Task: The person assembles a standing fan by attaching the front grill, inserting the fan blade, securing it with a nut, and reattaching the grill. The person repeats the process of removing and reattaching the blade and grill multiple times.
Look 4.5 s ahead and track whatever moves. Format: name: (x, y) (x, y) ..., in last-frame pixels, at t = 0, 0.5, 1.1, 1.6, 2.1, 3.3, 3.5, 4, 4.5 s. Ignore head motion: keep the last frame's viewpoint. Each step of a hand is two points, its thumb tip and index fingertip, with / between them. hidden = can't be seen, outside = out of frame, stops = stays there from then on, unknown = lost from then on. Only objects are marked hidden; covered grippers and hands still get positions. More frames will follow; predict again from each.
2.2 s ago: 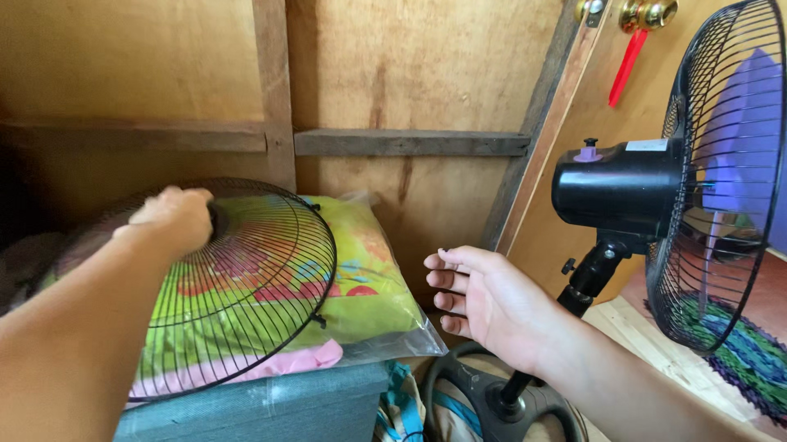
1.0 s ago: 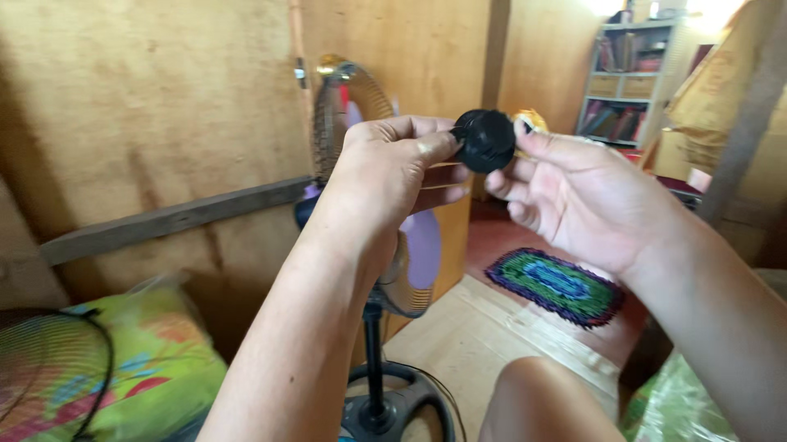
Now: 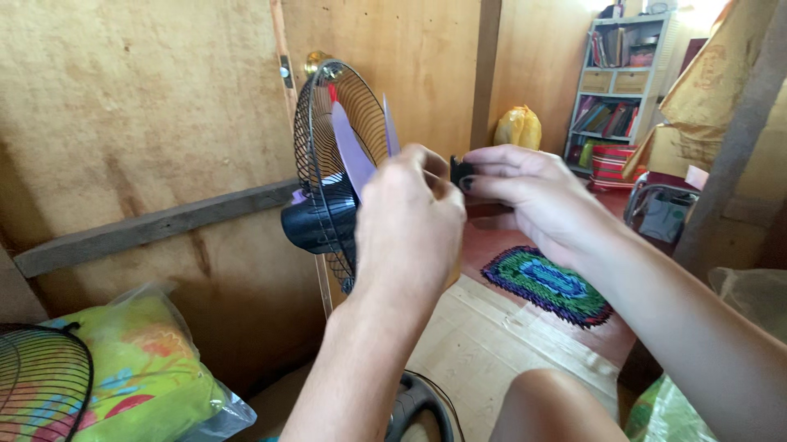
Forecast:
black plastic blade nut: (460, 174) (418, 184) (418, 187) stops
purple fan blade: (363, 166) (363, 166) (363, 166) (363, 166) (363, 166) (363, 166) (363, 166) (385, 194) (370, 195)
black standing fan: (332, 227) (355, 232) (347, 238) (349, 240) (351, 238) (357, 237) (356, 238) (370, 211) (354, 200)
left hand: (441, 184)/(440, 173) (337, 190)/(298, 145) (335, 188)/(295, 141) (327, 195)/(291, 145) (323, 190)/(287, 142) (326, 195)/(291, 150) (327, 191)/(292, 147) (351, 187)/(276, 140) (349, 226)/(333, 231)
right hand: (479, 181)/(466, 164) (430, 192)/(424, 176) (426, 180)/(423, 183) (425, 176)/(422, 186) (421, 179)/(421, 186) (420, 183)/(422, 188) (422, 174)/(429, 191) (424, 187)/(424, 190) (419, 188)/(421, 194)

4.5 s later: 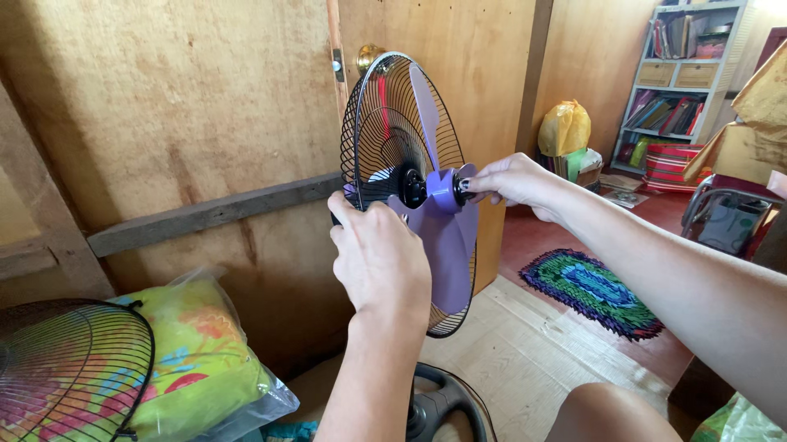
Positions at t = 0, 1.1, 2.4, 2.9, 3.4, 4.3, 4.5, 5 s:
black wire front fan grill: (52, 368) (52, 368) outside outside outside (486, 168) (476, 178) (464, 185)
black plastic blade nut: (462, 187) (481, 190) stops
black standing fan: (400, 196) (405, 231) stops
left hand: (403, 225)/(385, 230) (60, 269)/(20, 252) outside unknown
right hand: (469, 186)/(470, 193) (200, 188)/(199, 172) (174, 326)/(161, 320) (141, 180)/(116, 157) (447, 2)/outside (558, 124)/(538, 153) (541, 142)/(519, 162) (508, 163)/(489, 178)

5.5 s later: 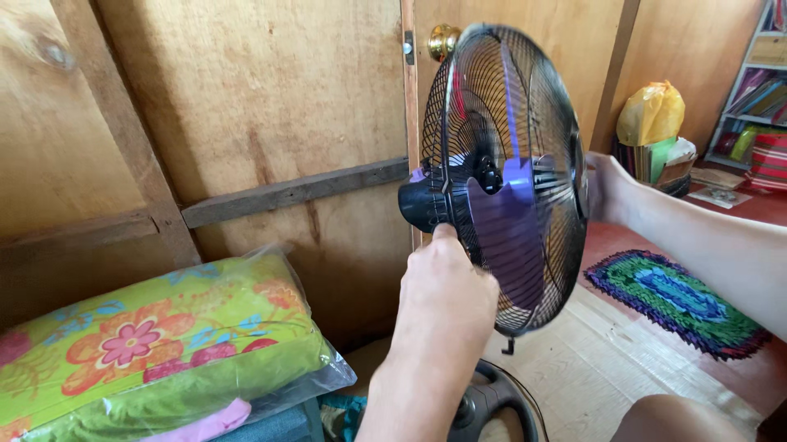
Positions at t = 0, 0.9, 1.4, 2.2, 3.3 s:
black wire front fan grill: (516, 178) (553, 214) (640, 255) stops
left hand: (472, 272)/(455, 254) (472, 249)/(442, 241) (446, 253)/(453, 256) (348, 224)/(479, 321) (515, 174)/(636, 301)
right hand: (572, 159)/(552, 174) (647, 150)/(609, 187) (690, 158)/(614, 198) (673, 124)/outside (735, 156)/outside

